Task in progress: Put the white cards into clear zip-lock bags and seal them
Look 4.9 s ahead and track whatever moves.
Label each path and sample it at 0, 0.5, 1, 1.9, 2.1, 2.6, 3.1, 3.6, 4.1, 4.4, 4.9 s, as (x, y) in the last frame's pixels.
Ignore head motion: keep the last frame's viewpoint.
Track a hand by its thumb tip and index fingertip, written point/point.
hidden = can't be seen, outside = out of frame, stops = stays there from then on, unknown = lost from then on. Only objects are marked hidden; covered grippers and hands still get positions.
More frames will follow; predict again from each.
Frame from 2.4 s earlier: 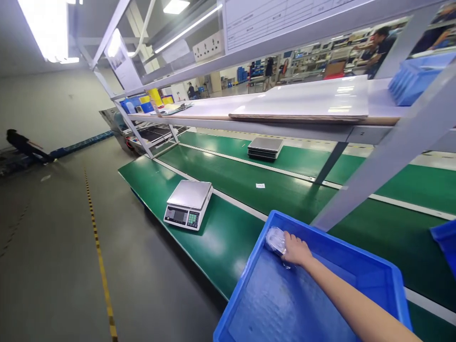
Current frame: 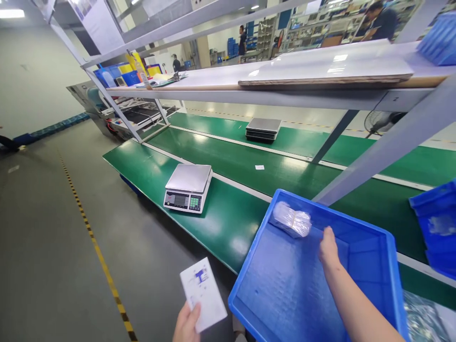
small stack of white cards: (203, 294) (276, 257) (273, 256) (278, 265) (288, 320) hidden hidden hidden hidden hidden hidden
left hand: (200, 299)/(203, 293) (266, 259)/(267, 260) (264, 258)/(265, 260) (272, 267)/(272, 269) (286, 317)/(290, 314) unknown
right hand: (308, 226)/(310, 222) (295, 219)/(297, 216) unknown

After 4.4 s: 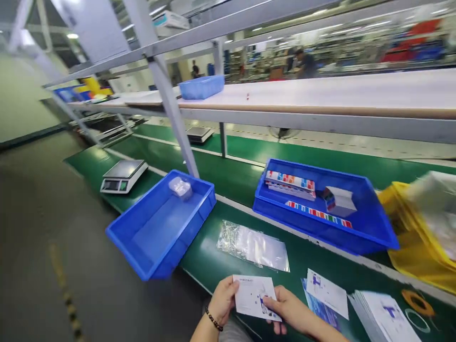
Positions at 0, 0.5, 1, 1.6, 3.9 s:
small stack of white cards: (256, 296) hidden hidden (282, 293) (263, 302)

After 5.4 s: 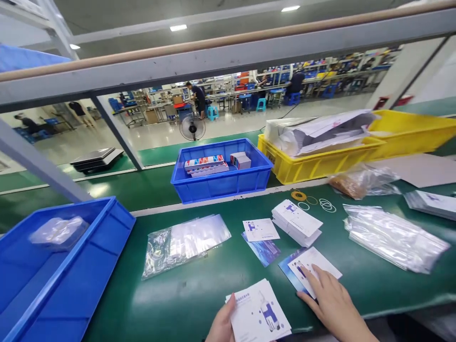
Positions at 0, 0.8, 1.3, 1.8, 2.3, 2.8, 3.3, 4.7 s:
small stack of white cards: (258, 313) (263, 322) (280, 314) (257, 289) (261, 278) (262, 286) (255, 279) (242, 260)
white card with blue back: (314, 269) (323, 267) (285, 313) hidden hidden hidden hidden hidden
blue-backed card: (291, 270) (291, 270) (291, 270) (299, 280) (295, 298) hidden hidden hidden
white printed card: (261, 230) (261, 230) (261, 230) (261, 230) (261, 230) (251, 231) (260, 224) hidden
blue-backed card: (264, 251) (264, 251) (264, 251) (264, 251) (264, 251) (264, 251) (264, 251) (285, 274)
left hand: (230, 294)/(264, 301) (243, 306)/(265, 313) (253, 290)/(283, 300) (236, 278)/(256, 277) (242, 261)/(265, 265) (247, 271)/(264, 275) (238, 267)/(259, 265) (218, 251)/(240, 247)
right hand: (301, 288)/(300, 270) (338, 276)/(320, 268) (306, 303)/(294, 315) (309, 319)/(288, 270) (305, 292)/(286, 280) (259, 242)/(242, 220) (257, 208)/(256, 213) (282, 257)/(278, 246)

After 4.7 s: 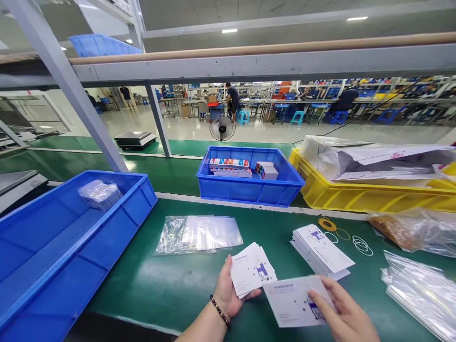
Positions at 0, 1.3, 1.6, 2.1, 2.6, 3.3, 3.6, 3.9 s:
small stack of white cards: (252, 270) (285, 303) (272, 302) (269, 307) (262, 255) (266, 242) stops
thick stack of white cards: (323, 249) (323, 249) (323, 249) (323, 249) (323, 249) (317, 248) (334, 237) (353, 245)
left hand: (230, 252)/(251, 256) (256, 313)/(270, 279) outside/(265, 269) outside/(262, 269) (258, 291)/(238, 250) (257, 281)/(255, 267) (258, 280)/(257, 274) (258, 281)/(258, 277)
right hand: (302, 283)/(296, 269) (267, 318)/(274, 271) (259, 322)/(261, 271) (259, 324)/(263, 276) (273, 274)/(264, 244) (311, 257)/(312, 223) (329, 248)/(333, 216) (339, 240)/(343, 223)

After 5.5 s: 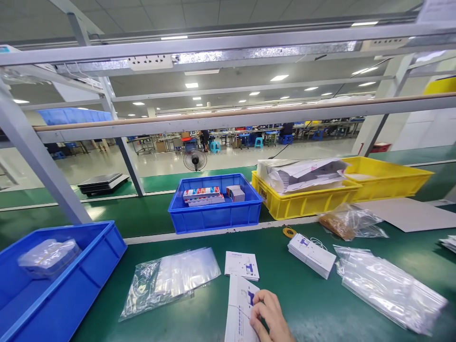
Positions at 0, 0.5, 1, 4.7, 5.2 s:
second thick stack of white cards: (243, 312) (236, 334) outside (215, 340) (210, 340)
thin white rubber band: (241, 310) (283, 272) hidden hidden hidden
right hand: (249, 313)/(251, 323) (283, 273)/(287, 283) (293, 236)/(293, 242) unknown

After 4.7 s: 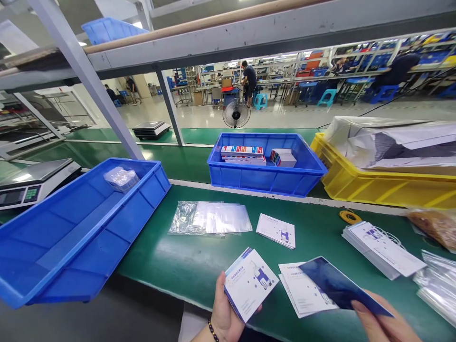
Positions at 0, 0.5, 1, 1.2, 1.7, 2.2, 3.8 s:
white card with blue back: (252, 285) (270, 301) (317, 288) (307, 288) hidden hidden hidden
white card with blue back: hidden hidden (251, 287) (259, 294) (286, 291) (313, 288) hidden
white card with blue back: hidden hidden hidden hidden (251, 287) (272, 307) hidden
left hand: (224, 269)/(245, 269) (244, 286)/(258, 281) (229, 270)/(244, 272) (238, 277)/(250, 275) (223, 269)/(245, 270) (238, 281)/(258, 280) (248, 283)/(257, 277)

